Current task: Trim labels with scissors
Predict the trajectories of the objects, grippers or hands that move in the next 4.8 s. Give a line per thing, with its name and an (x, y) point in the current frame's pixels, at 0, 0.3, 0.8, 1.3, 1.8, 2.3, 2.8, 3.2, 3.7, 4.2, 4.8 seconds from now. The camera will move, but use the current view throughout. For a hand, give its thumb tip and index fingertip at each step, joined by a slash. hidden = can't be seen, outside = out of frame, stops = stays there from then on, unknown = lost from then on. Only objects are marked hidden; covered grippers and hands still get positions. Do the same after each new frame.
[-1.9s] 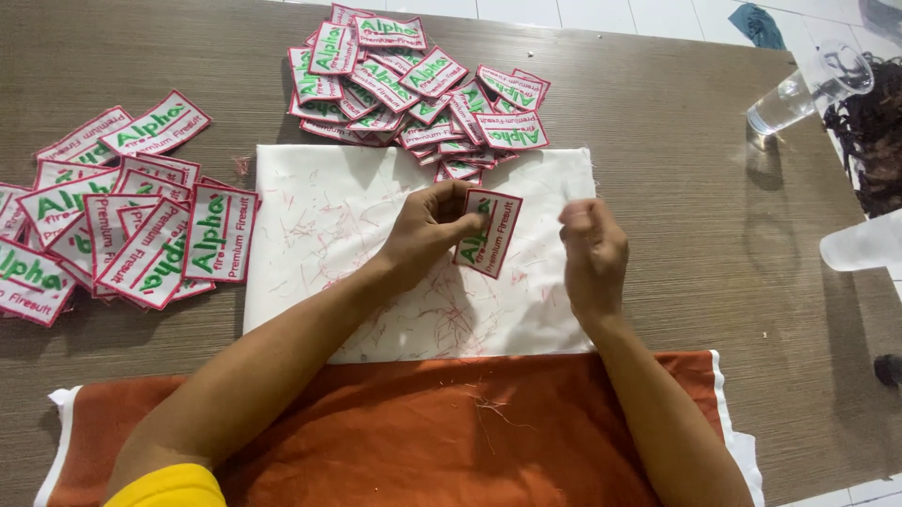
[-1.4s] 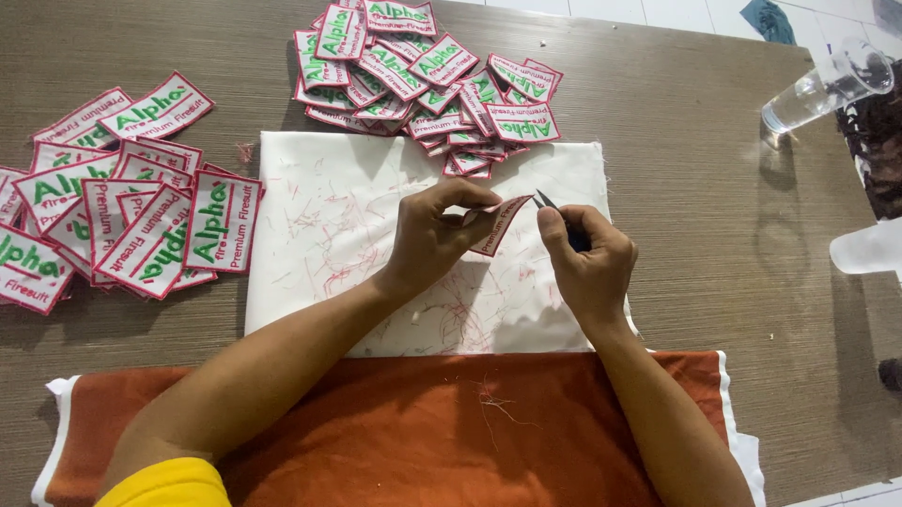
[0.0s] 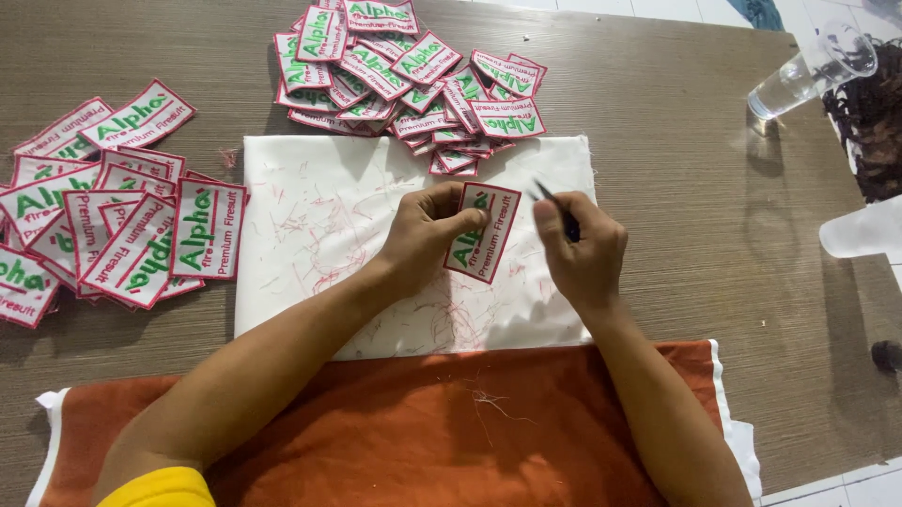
white Alpha label with red border: (483, 232) (483, 233) (485, 235) (493, 223) (504, 222) (508, 226) (509, 226) (504, 232) (503, 241) (514, 248) (497, 205)
black thread snips: (560, 210) (549, 214) (554, 212) (524, 218) (518, 222) (528, 213) (535, 213) (548, 226) (538, 230) (559, 222) (569, 212)
left hand: (488, 216)/(491, 198) (491, 215)/(492, 199) (488, 221)/(492, 202) (483, 200)/(493, 185) (480, 213)/(488, 194) (488, 206)/(497, 192) (493, 204)/(504, 196) (490, 205)/(504, 198) (492, 213)/(504, 207) (500, 223)/(513, 216) (499, 218)/(498, 206)
right hand: (542, 201)/(547, 215) (524, 207)/(545, 214) (531, 207)/(552, 218) (502, 217)/(529, 211) (491, 226)/(531, 216) (504, 211)/(540, 211) (509, 212)/(541, 216) (519, 210)/(536, 228) (508, 221)/(533, 238) (526, 204)/(522, 217) (551, 208)/(558, 200)

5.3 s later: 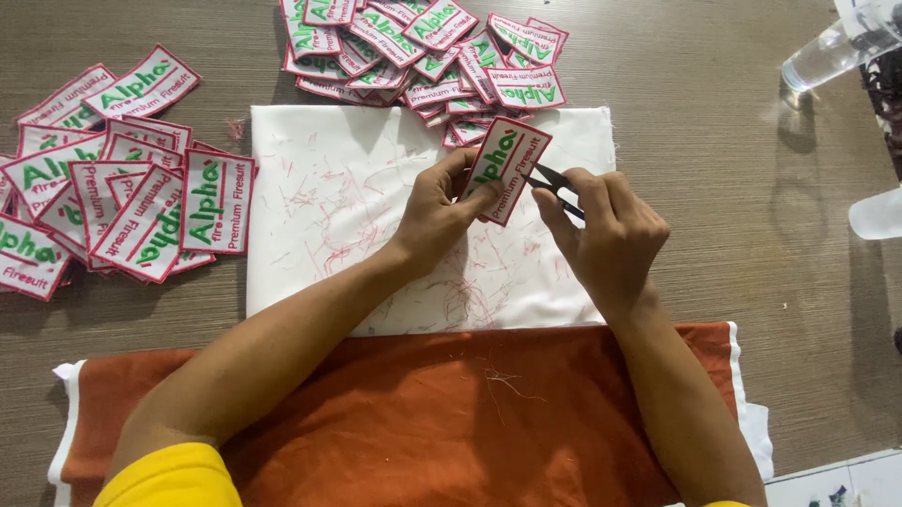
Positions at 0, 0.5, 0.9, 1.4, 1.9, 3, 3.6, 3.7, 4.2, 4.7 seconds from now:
white Alpha label with red border: (503, 170) (505, 173) (505, 174) (511, 177) (513, 185) (534, 160) (553, 142) (547, 144) (546, 179) (547, 181)
black thread snips: (557, 187) (554, 192) (551, 200) (587, 182) (586, 186) (617, 180) (633, 171) (625, 173) (551, 197) (556, 196)
left hand: (506, 186)/(508, 158) (512, 193)/(512, 151) (509, 196)/(497, 144) (513, 205)/(502, 151) (447, 138)/(490, 140) (503, 174)/(503, 172) (504, 167)/(505, 147) (502, 170)/(506, 158) (503, 178)/(505, 165) (502, 179)/(513, 168)
right hand: (537, 186)/(569, 178) (531, 194)/(559, 189) (524, 199)/(555, 197) (576, 176)/(571, 196) (553, 180)/(548, 194) (571, 172)/(566, 176) (591, 162)/(584, 171) (581, 165)/(578, 174) (525, 193)/(562, 188) (535, 192)/(565, 192)

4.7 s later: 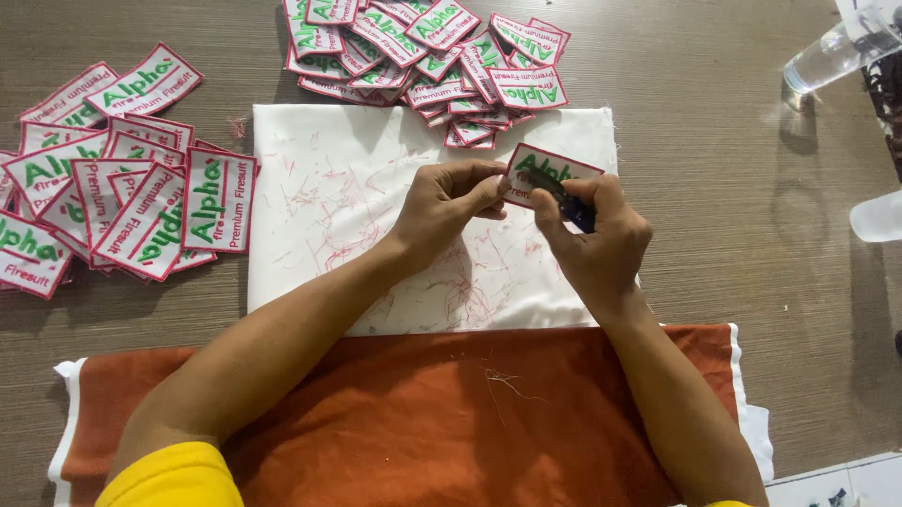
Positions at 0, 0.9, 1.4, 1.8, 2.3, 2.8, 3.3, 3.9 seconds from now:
white Alpha label with red border: (551, 180) (554, 186) (554, 187) (553, 193) (515, 219) (524, 207) (531, 201) (537, 217)
black thread snips: (560, 196) (569, 204) (556, 201) (580, 210) (576, 193) (585, 188) (589, 185) (592, 215)
left hand: (506, 178)/(517, 167) (505, 182)/(519, 170) (502, 175)/(506, 140) (506, 177)/(495, 121) (524, 213)/(527, 171) (512, 180)/(510, 123) (512, 177)/(514, 155) (516, 192)/(523, 163)
right hand: (539, 191)/(569, 192) (540, 191)/(567, 194) (535, 202)/(561, 194) (548, 189)/(565, 194) (530, 204)/(536, 213) (546, 191)/(545, 204) (547, 183)/(549, 193) (573, 180)/(574, 182)

